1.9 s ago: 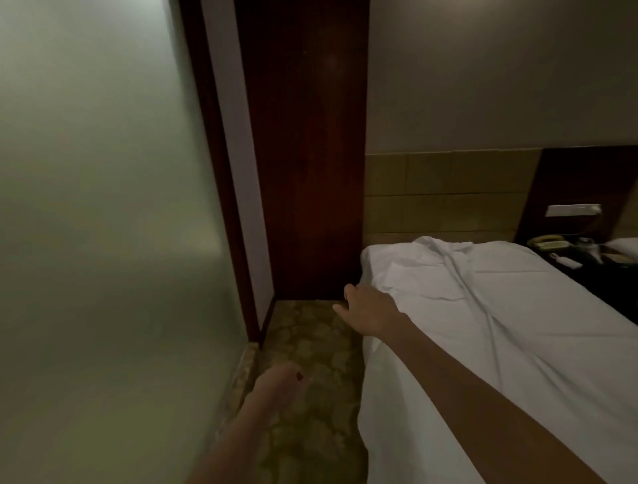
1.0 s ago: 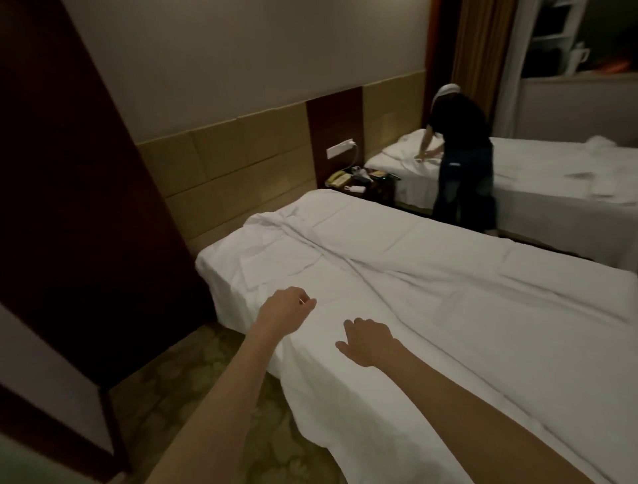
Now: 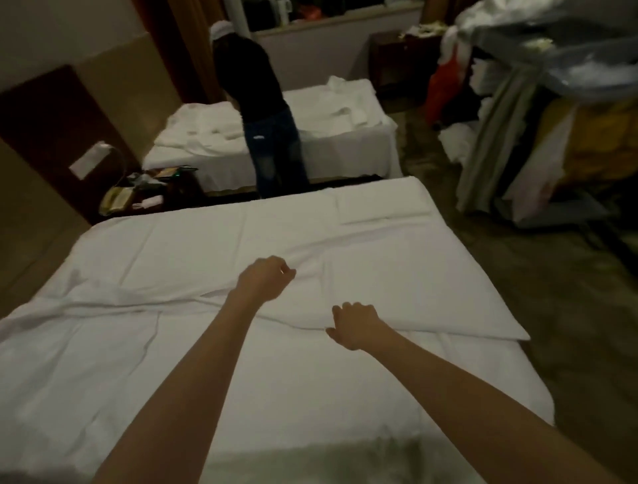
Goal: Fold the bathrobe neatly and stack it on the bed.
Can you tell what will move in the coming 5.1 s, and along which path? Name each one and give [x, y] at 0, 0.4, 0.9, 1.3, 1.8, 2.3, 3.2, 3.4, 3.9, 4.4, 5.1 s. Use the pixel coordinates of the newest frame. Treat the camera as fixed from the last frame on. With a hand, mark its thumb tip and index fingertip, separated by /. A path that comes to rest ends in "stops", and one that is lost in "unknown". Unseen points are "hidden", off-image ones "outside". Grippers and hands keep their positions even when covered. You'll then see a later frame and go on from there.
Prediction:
white bathrobe: [269, 289] [269, 289] [269, 289] [320, 274] [320, 276] [341, 269] [368, 268] [353, 268] [313, 283] [290, 301] [292, 302]
left hand: [293, 267]/[284, 271] [343, 308]/[335, 312] [344, 323]/[343, 327] [320, 317]/[322, 318] [316, 342]/[315, 341] [392, 335]/[386, 333] [399, 336]/[401, 333] [372, 333]/[378, 328] [290, 326]/[293, 327] [263, 361]/[265, 360] [246, 353]/[248, 352]
right hand: [327, 325]/[340, 312] [352, 304]/[364, 299] [370, 327]/[376, 337] [382, 317]/[383, 325] [394, 328]/[400, 331] [444, 326]/[448, 332] [499, 326]/[496, 334] [445, 333]/[446, 336] [342, 332]/[345, 333] [331, 347]/[335, 350] [302, 354]/[307, 353]

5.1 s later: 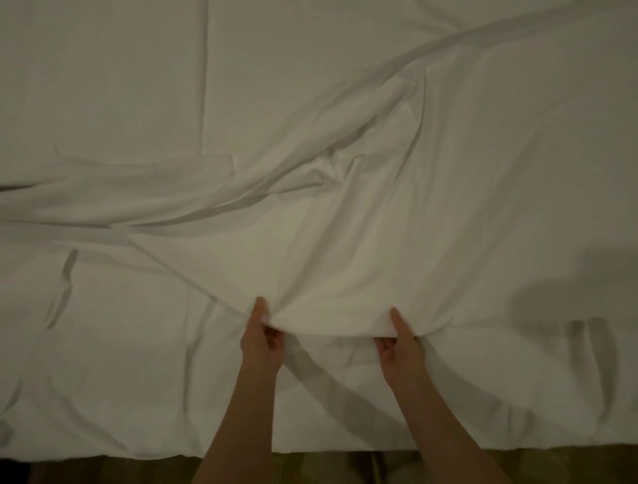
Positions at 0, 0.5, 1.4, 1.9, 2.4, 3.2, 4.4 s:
white bathrobe: [359, 200] [358, 201] [326, 195] [315, 175] [295, 175] [292, 157] [277, 144]
left hand: [269, 297]/[272, 293] [231, 290]/[214, 294] [185, 122]/[187, 128] [197, 107]/[199, 115] [192, 135]/[189, 138] [190, 67]/[188, 67] [279, 36]/[265, 44]
right hand: [384, 310]/[391, 303] [335, 332]/[328, 346] [324, 93]/[336, 124] [328, 71]/[319, 84] [292, 100]/[283, 61] [305, 69]/[313, 61] [399, 5]/[414, 24]

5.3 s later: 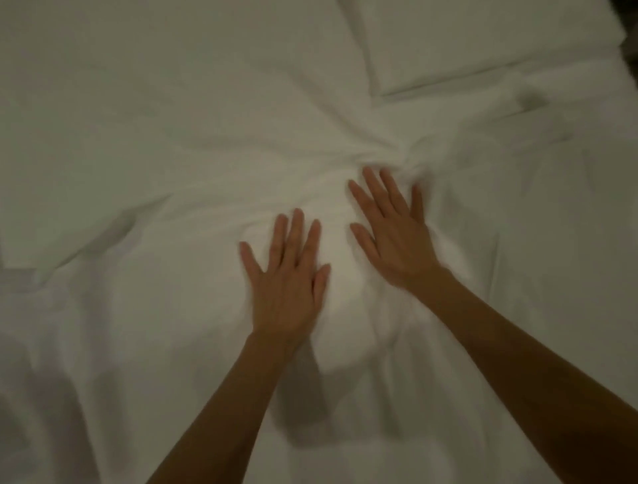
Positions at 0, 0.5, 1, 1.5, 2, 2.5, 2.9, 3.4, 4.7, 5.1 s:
white bathrobe: [169, 349] [248, 301] [330, 252] [352, 235] [334, 266] [272, 325] [182, 454] [185, 472] outside outside
left hand: [321, 264]/[310, 225] [444, 210]/[429, 170] [424, 206]/[412, 171] [419, 207]/[409, 171] [417, 210]/[405, 174] [433, 208]/[421, 169] [273, 452]/[253, 400] outside outside outside
right hand: [355, 222]/[353, 184] [469, 156]/[478, 122] [550, 111]/[550, 92] [564, 90]/[585, 122] [533, 141]/[545, 109] [504, 199]/[524, 166] [364, 448]/[369, 389] outside/[243, 470] outside outside

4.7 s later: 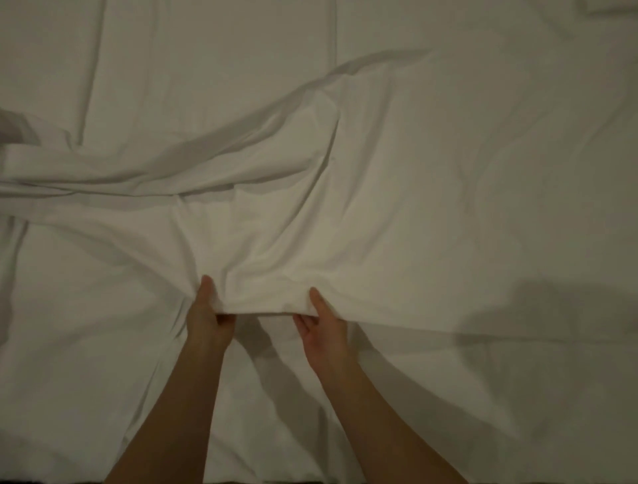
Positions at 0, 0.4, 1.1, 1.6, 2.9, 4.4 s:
white bathrobe: [389, 195] [360, 206] [288, 204] [296, 200] [293, 195] [294, 151]
left hand: [211, 273]/[217, 268] [179, 270]/[189, 270] [84, 241]/[103, 238] [64, 268]/[79, 271] [116, 129]/[115, 133] [186, 61]/[180, 60]
right hand: [305, 291]/[313, 284] [289, 309]/[298, 304] [194, 290]/[214, 284] [176, 302]/[203, 300] [226, 146]/[221, 111] [267, 62]/[280, 73]

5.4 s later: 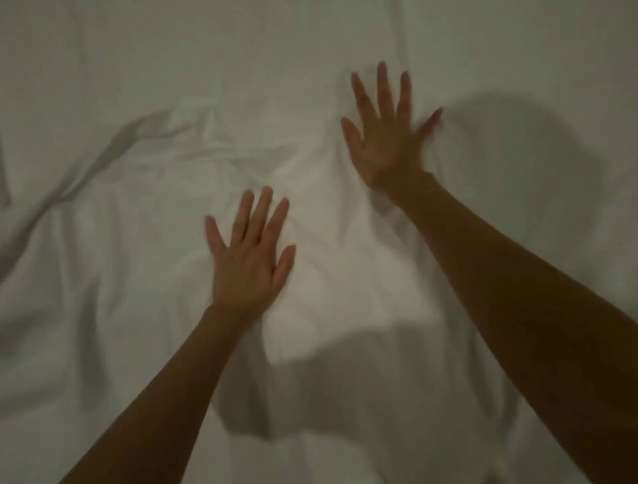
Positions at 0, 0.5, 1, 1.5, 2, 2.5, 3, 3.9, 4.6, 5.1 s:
white bathrobe: [419, 289] [410, 314] [397, 326] [435, 376] [425, 356] [415, 312] [422, 331] [600, 305] stops
left hand: [296, 245]/[287, 200] [277, 247]/[262, 201] [216, 472]/[205, 411] outside outside outside [484, 480]/[468, 470] outside unknown
right hand: [345, 119]/[359, 74] [316, 274]/[325, 227] [286, 463]/[283, 404] outside outside [567, 469]/[560, 458] [591, 448]/[578, 432] outside unknown

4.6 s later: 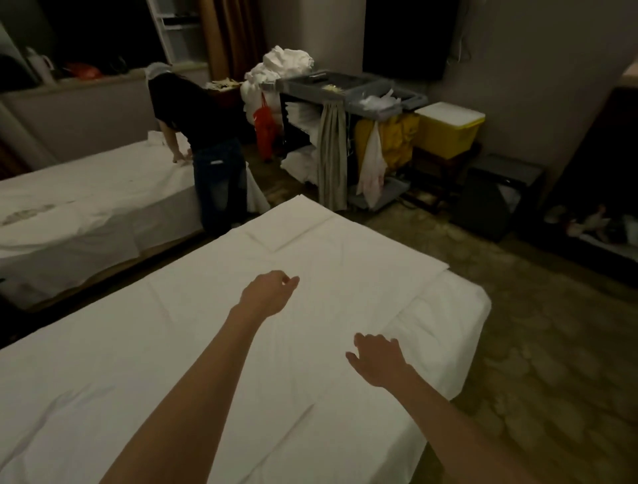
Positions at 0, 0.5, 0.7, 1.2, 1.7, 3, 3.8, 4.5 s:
left hand: [296, 276]/[286, 283] [409, 267]/[394, 280] [419, 274]/[402, 282] [417, 221]/[402, 231] [442, 188]/[429, 199] [411, 175]/[404, 188] [427, 180]/[423, 193] [431, 188]/[431, 199]
right hand: [344, 344]/[358, 338] [448, 288]/[453, 282] [448, 226]/[453, 222] [438, 221]/[437, 215] [465, 205]/[460, 202] [421, 186]/[410, 186] [422, 192]/[407, 196] [415, 164]/[403, 170]

